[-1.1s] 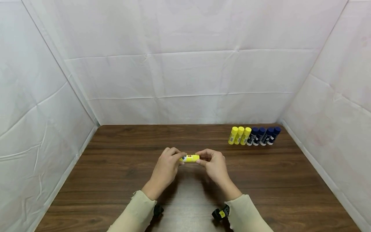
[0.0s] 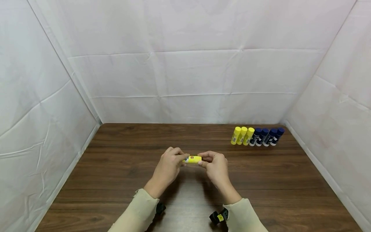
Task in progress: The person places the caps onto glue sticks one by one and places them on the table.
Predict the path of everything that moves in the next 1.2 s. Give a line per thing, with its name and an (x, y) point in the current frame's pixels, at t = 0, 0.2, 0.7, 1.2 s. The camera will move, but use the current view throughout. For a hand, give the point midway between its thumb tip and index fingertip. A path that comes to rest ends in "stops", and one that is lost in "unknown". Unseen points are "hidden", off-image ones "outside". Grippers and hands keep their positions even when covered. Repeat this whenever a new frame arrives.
right hand: (199, 157) (199, 157) (197, 155) (202, 149)

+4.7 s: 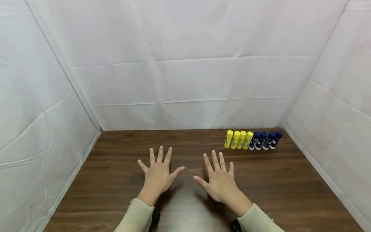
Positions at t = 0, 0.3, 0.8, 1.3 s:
right hand: (200, 162) (200, 165) (203, 168) (218, 198)

